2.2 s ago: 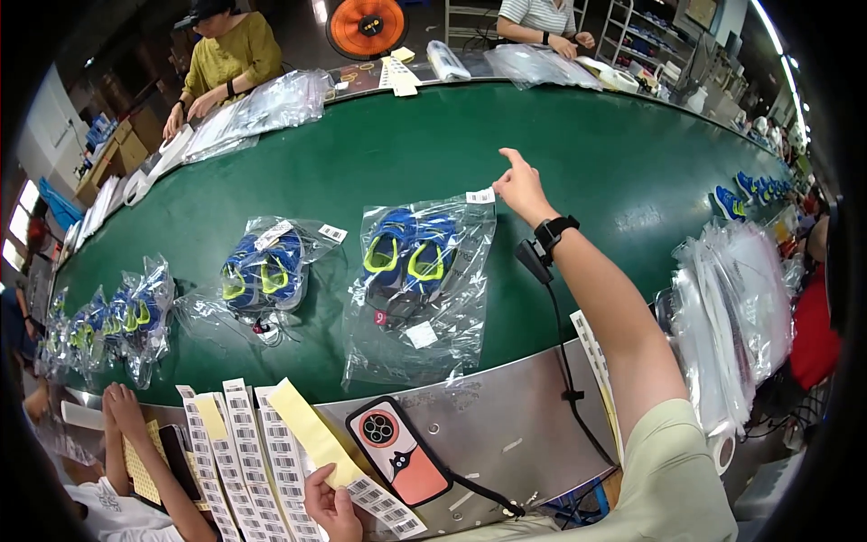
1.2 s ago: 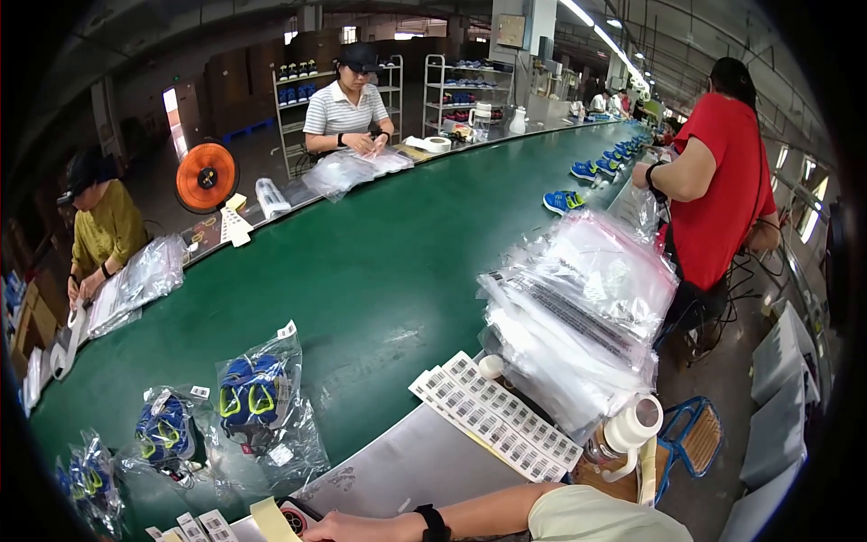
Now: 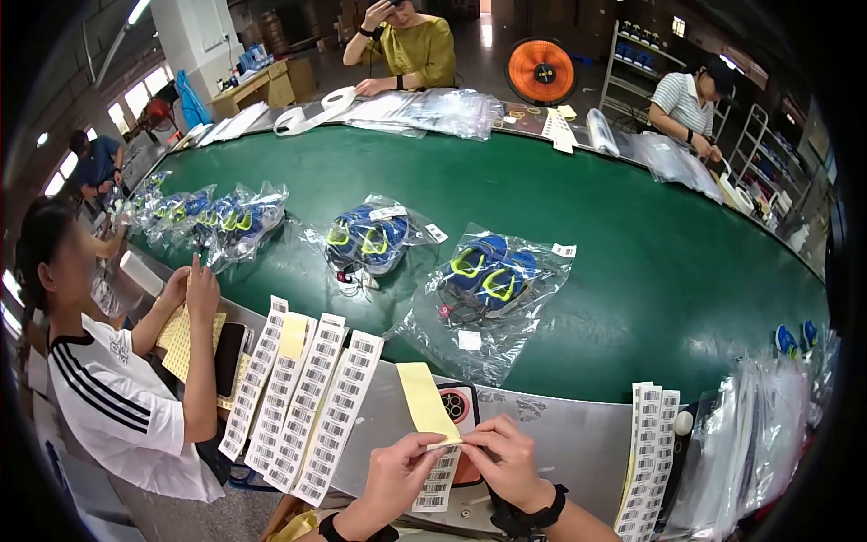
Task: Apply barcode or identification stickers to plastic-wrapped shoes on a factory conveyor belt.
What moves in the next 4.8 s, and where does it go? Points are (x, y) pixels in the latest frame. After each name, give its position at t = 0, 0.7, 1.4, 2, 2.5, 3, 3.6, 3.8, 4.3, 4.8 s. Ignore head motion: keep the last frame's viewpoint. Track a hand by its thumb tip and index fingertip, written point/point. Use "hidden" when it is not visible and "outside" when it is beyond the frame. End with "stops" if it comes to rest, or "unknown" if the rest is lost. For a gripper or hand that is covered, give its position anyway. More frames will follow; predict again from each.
barcode label strip with yellow backing: (436, 436) (438, 433) (402, 422) (392, 422) (406, 401) (407, 388) (404, 405) (408, 395) stops
white barcode sticker: (447, 447) (445, 444) (501, 275) (574, 273) (583, 314) (577, 313) (578, 314) (573, 311) stops
left hand: (439, 451)/(437, 439) (443, 454)/(439, 435) (393, 433)/(393, 419) (373, 424)/(386, 419) (379, 425)/(393, 426) stops
right hand: (466, 446)/(469, 440) (465, 451)/(466, 446) (486, 342)/(518, 288) (538, 318)/(566, 287) (558, 356)/(579, 330) (549, 360)/(572, 330) (549, 361)/(571, 333) (548, 358)/(571, 330) stops

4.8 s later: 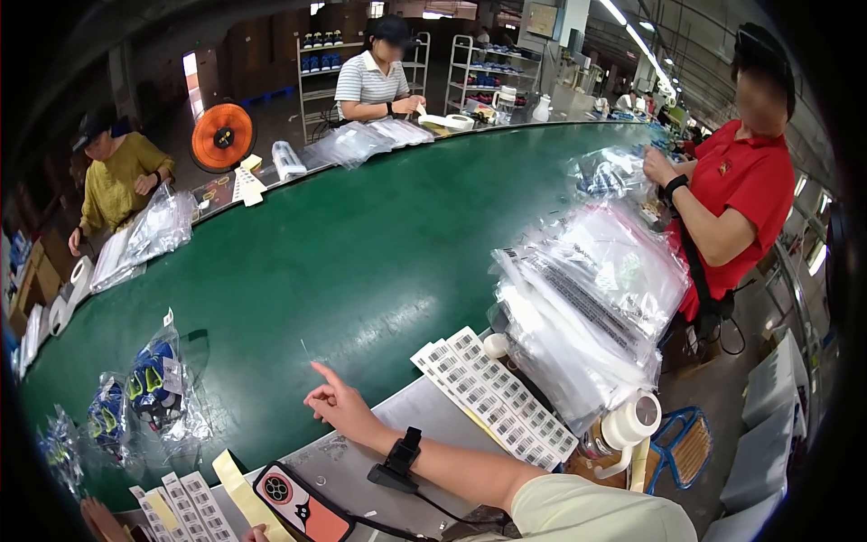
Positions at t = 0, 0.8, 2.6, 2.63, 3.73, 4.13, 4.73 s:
barcode label strip with yellow backing: (247, 501) (255, 513) (272, 527) (272, 527) (258, 516) (244, 497) (252, 495)
blue shoes in clear plastic bag: (610, 173) (610, 173) (610, 173) (610, 173) (610, 173) (610, 173) (468, 220)
white barcode sticker: (305, 348) (301, 359) (304, 358) (305, 357) (287, 300) (428, 190) (455, 204)
left hand: (255, 534)/(265, 528) (260, 534)/(268, 529) (279, 531)/(281, 531) (275, 530)/(278, 531) (261, 536)/(267, 531) (267, 540)/(272, 535) (277, 541)/(280, 536)
right hand: (312, 402)/(315, 364) (313, 406)/(312, 370) (320, 397)/(318, 365) (320, 396)/(318, 363) (300, 352)/(300, 314) (432, 227)/(434, 197) (475, 237)/(457, 211)

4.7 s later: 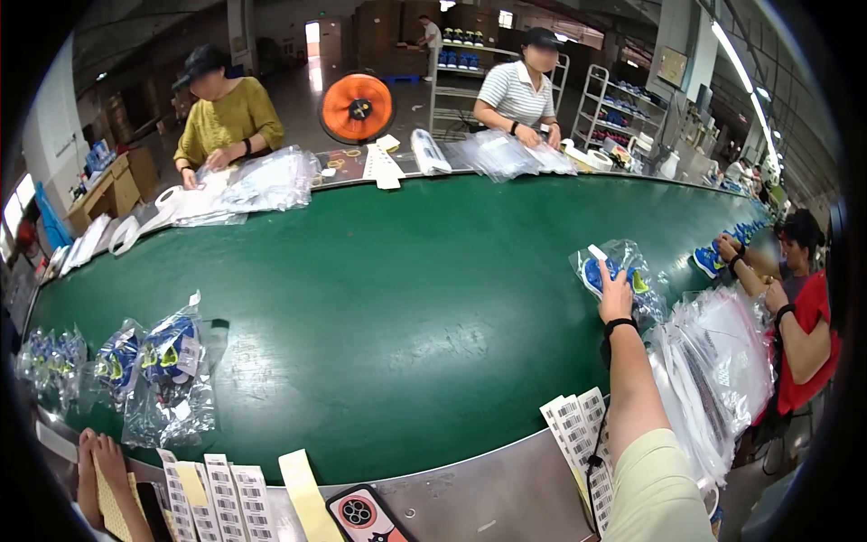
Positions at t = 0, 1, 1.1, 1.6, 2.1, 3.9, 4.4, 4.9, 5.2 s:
barcode label strip with yellow backing: (308, 501) (331, 528) (318, 533) (316, 536) (313, 535) (315, 525) (311, 519) (305, 523) (356, 528)
blue shoes in clear plastic bag: (616, 278) (402, 394) (394, 382) (385, 384) (378, 385) (358, 382) (334, 354) (308, 360) (308, 360)
white barcode sticker: (596, 252) (340, 301) (367, 242) (442, 275) (446, 293) (414, 315) (353, 287) stops
left hand: outside outside/(337, 536) outside outside outside outside outside (304, 540)/(304, 530) outside/(358, 529)
right hand: (606, 291)/(596, 260) (391, 366)/(369, 304) (405, 319)/(393, 259) (425, 319)/(444, 290) (458, 297)/(460, 291) (423, 314)/(436, 282) (347, 378)/(324, 366) (379, 517)/(368, 515) (383, 535)/(380, 538)

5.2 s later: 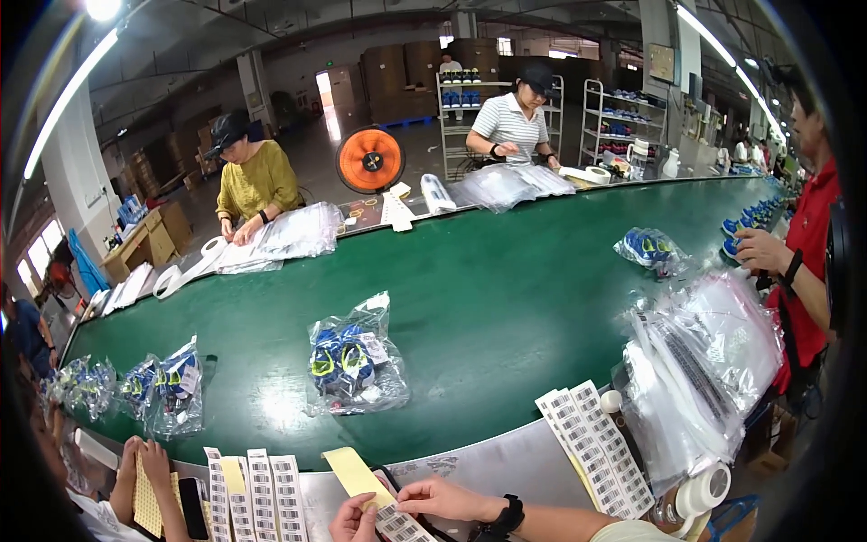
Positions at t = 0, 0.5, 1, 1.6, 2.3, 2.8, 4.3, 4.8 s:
barcode label strip with yellow backing: (374, 499) (372, 506) (364, 498) (312, 480) (303, 474) (297, 470) (344, 500) (336, 496)
blue shoes in clear plastic bag: (650, 251) (650, 251) (650, 251) (650, 251) (631, 256) (619, 258) (419, 369) (406, 372)
white barcode sticker: hidden (392, 510) (370, 518) (503, 235) (665, 249) (643, 230) (434, 263) (462, 287)
left hand: (373, 508)/(375, 498) (381, 520)/(382, 509) (388, 524)/(372, 501) (319, 526)/(319, 516) outside/(321, 536) outside/(327, 538) (362, 534)/(353, 519) (364, 538)/(356, 522)
right hand: (398, 508)/(397, 514) (401, 508)/(395, 502) (397, 508)/(395, 504) (512, 284)/(518, 245) (653, 278)/(670, 250) (611, 256)/(638, 236) (426, 306)/(444, 272) (451, 314)/(470, 291)

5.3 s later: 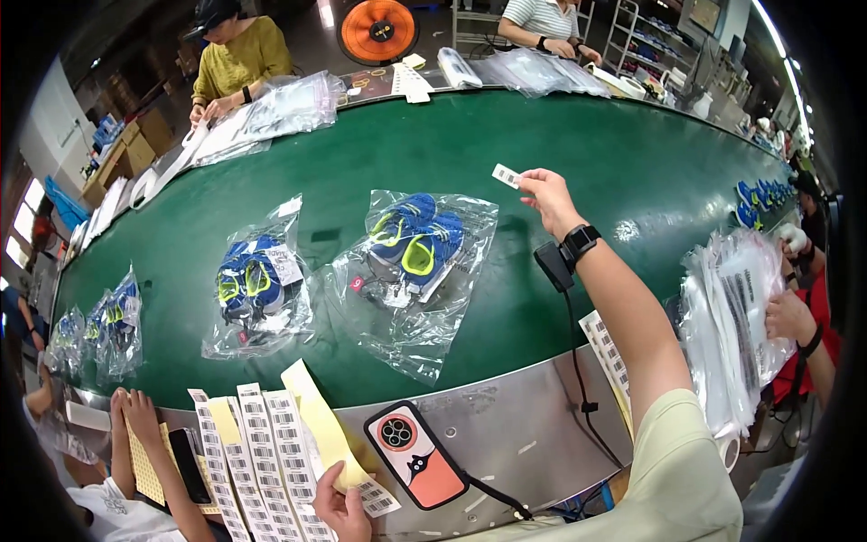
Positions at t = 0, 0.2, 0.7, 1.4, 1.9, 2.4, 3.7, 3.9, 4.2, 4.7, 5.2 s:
barcode label strip with yellow backing: (336, 447) (332, 452) (334, 453) (340, 443) (399, 450) (393, 459) (371, 423) (372, 421) (372, 423) (376, 420) (382, 417)
blue shoes in clear plastic bag: (410, 264) (410, 264) (393, 270) (381, 274) stops
white barcode sticker: (507, 176) (482, 202) (464, 213) (464, 224) stops
white barcode sticker: hidden hidden hidden hidden (420, 473) (417, 470) (494, 285) (494, 283) (493, 284) (497, 280) (500, 279)
left hand: (352, 487)/(341, 466) (349, 489)/(339, 470) (349, 491)/(338, 470) (354, 474)/(354, 458) (407, 478)/(402, 461) (411, 480)/(409, 464) (381, 452)/(381, 441) (382, 451)/(382, 439) (382, 450)/(383, 439) (387, 445)/(388, 434) (396, 443)/(395, 432)
right hand: (513, 184)/(516, 180) (492, 199)/(491, 201) (474, 211)/(474, 211) (458, 344)/(449, 339) (427, 456)/(429, 457) (437, 460)/(433, 453) (516, 297)/(509, 292) (516, 296)/(508, 291) (515, 296)/(508, 293) (517, 293)/(510, 289) (521, 292)/(514, 287)

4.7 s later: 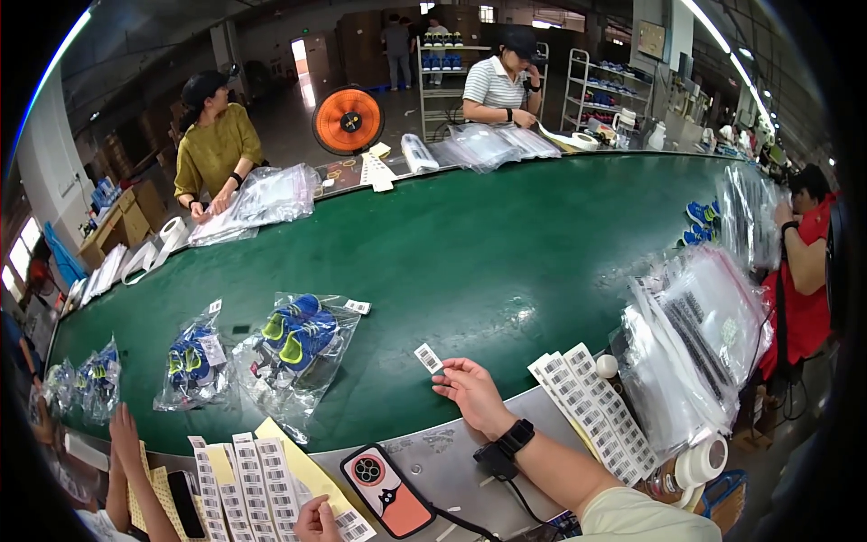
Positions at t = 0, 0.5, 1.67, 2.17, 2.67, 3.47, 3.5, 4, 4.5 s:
white barcode sticker: (428, 358) (432, 356) (451, 335) stops
left hand: (324, 506)/(327, 498) (333, 506)/(333, 496) (336, 506)/(339, 497) stops
right hand: (449, 369)/(443, 365) (454, 367)/(448, 363) (458, 367)/(456, 346) (459, 366)/(459, 346) unknown

